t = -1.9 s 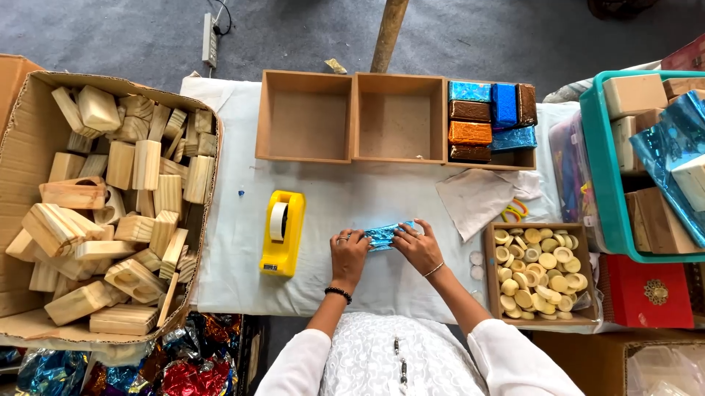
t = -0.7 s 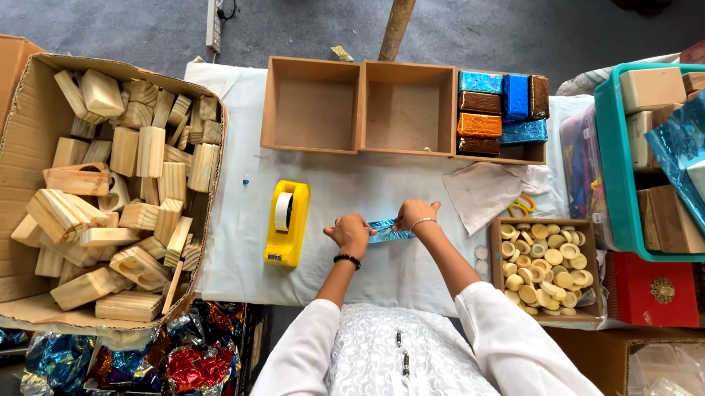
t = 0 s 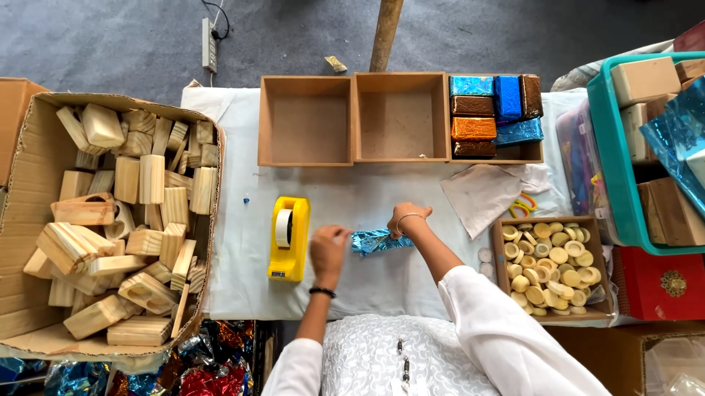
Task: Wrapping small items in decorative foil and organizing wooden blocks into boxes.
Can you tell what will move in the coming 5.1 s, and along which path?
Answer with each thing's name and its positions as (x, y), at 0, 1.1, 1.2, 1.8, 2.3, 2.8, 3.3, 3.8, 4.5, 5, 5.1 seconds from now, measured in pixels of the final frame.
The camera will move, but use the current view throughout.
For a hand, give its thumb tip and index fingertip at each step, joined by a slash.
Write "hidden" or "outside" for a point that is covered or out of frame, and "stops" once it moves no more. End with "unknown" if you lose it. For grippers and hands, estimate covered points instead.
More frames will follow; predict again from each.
wooden block wrapped in blue foil: (382, 241) (387, 234) (387, 234) (392, 233) (392, 236) (393, 234) (397, 236) (396, 235) (391, 237) stops
left hand: (350, 232)/(345, 232) (377, 236)/(370, 229) (374, 236)/(369, 229) (380, 241)/(371, 232) (380, 243)/(371, 237) (384, 242)/(374, 237) (387, 244)/(377, 238) (386, 243)/(376, 237) (382, 245)/(372, 239) stops
right hand: (400, 237)/(401, 231) (365, 264)/(372, 230) (373, 266)/(377, 234) (324, 240)/(316, 235) (276, 265)/(279, 264) (284, 270)/(286, 276) (285, 280)/(288, 284) (283, 282)/(285, 286) (293, 288)/(301, 291) (384, 239)/(387, 234) (384, 236)/(387, 232)

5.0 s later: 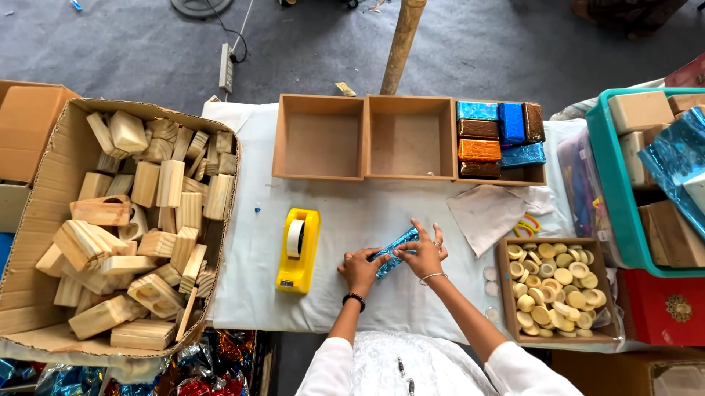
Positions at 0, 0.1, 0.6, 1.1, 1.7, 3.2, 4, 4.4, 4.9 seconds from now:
wooden block wrapped in blue foil: (394, 252) (395, 253) (395, 252) (395, 253) (409, 260) (407, 275) (403, 278) (409, 281) (395, 274)
left hand: (389, 258)/(380, 253) (390, 259)/(380, 253) (390, 258)/(380, 253) (391, 259)/(381, 253) (370, 254)/(363, 254) (378, 276)/(377, 270) (385, 271)/(380, 273) (396, 296)/(398, 293) (390, 289)/(386, 293)
right hand: (393, 255)/(396, 250) (393, 252)/(397, 248) (389, 248)/(414, 214) (401, 238)/(414, 219) (413, 286)/(424, 263) (415, 299)/(422, 271) (402, 297)/(413, 262) (408, 309)/(393, 300) (414, 298)/(407, 262)

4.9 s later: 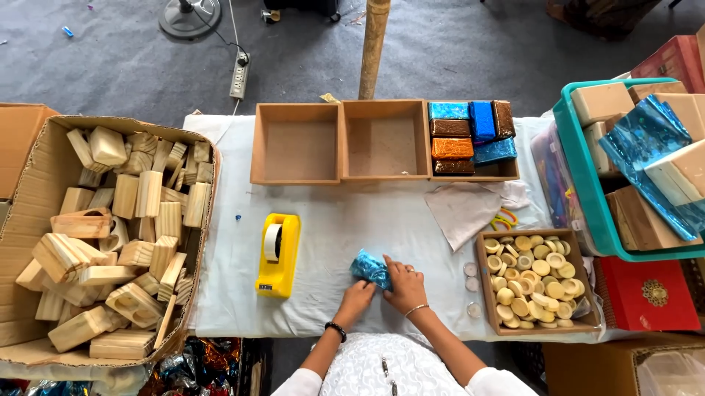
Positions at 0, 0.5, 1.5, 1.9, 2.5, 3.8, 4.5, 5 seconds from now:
wooden block wrapped in blue foil: (373, 270) (384, 245) (390, 244) (389, 242) (390, 244) stops
left hand: (371, 285)/(367, 290) (385, 252)/(382, 235) (388, 252)/(385, 230) (390, 251)/(385, 230) (391, 238)/(389, 233) (378, 276)/(384, 245) (381, 271)/(388, 240) (372, 245)/(375, 220)
right hand: (390, 291)/(381, 256) (390, 254)/(400, 222) (404, 207)/(400, 200) (391, 257)/(392, 227) (394, 240)/(396, 231) (397, 245)/(395, 228) (394, 240)/(389, 230) (389, 242)/(394, 228)

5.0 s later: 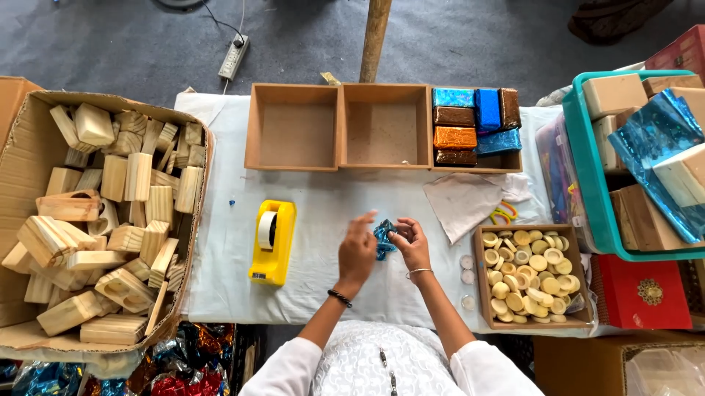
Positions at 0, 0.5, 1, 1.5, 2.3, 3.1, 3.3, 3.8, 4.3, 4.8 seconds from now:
left hand: (373, 237)/(377, 212) (379, 219)/(374, 218) (375, 229)/(381, 221) (382, 231)/(383, 220) (388, 232)/(381, 230) (382, 231)/(381, 227) stops
right hand: (389, 234)/(395, 220) (391, 234)/(403, 234) (391, 232)/(402, 232) (392, 232)/(392, 218) (391, 238)/(390, 231) (397, 234)/(392, 227) (393, 235)/(394, 229) (390, 234)/(392, 225) (391, 234)/(393, 232) (391, 235)/(393, 233)

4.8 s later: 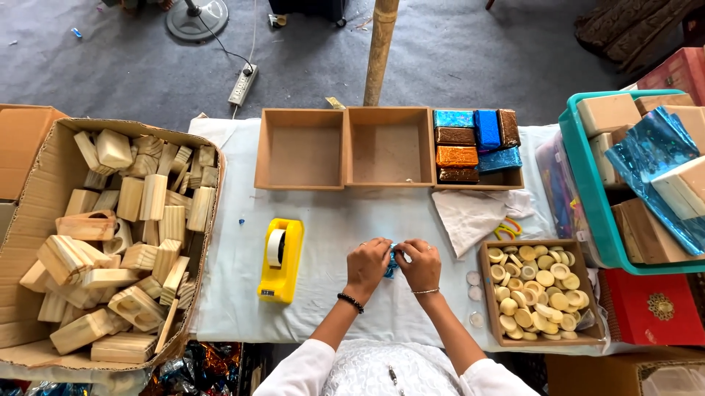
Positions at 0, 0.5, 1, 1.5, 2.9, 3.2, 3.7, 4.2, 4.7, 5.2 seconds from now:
wooden block wrapped in blue foil: (391, 261) (389, 260) (388, 263) hidden (390, 249) (389, 251) (382, 246) (394, 253) (379, 252) (383, 255)
left hand: (388, 250)/(389, 243) (385, 249)/(384, 250) (381, 258)/(387, 249) (383, 263)/(382, 260) (375, 253)/(385, 237) (379, 254)/(385, 240) (378, 254)/(383, 241) (383, 263)/(388, 242) (379, 274)/(388, 251) (382, 276)/(391, 254)
right hand: (397, 249)/(399, 248) (396, 258)/(395, 248) (393, 261)/(393, 251) (370, 254)/(361, 244) (425, 315)/(421, 289) (426, 310)/(422, 286) (421, 301)/(418, 279) (345, 255)/(339, 250) (279, 276)/(282, 275) (280, 284)/(280, 288)

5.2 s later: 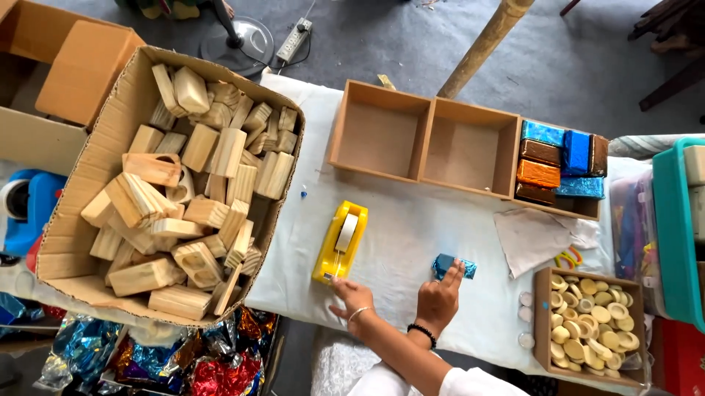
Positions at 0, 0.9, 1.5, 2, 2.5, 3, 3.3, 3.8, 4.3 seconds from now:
wooden block wrapped in blue foil: (453, 268) (455, 270) (450, 263) (463, 261) (458, 264) (457, 271) (460, 270) (466, 270) (469, 270)
left hand: (448, 290)/(463, 270) (446, 285)/(460, 268) (452, 274)/(454, 258) (462, 265)/(460, 253) (461, 269)/(460, 256) (461, 276)/(462, 264) (458, 284)/(474, 268) (463, 280)/(464, 263) (461, 277)/(468, 259)
right hand: (337, 276)/(334, 280) (326, 284)/(324, 288) (318, 290)/(322, 297) (313, 290)/(314, 294) (317, 290)/(325, 295) (360, 279)/(363, 277) (436, 281)/(434, 277) (472, 295)/(471, 288) (470, 286)/(468, 284)

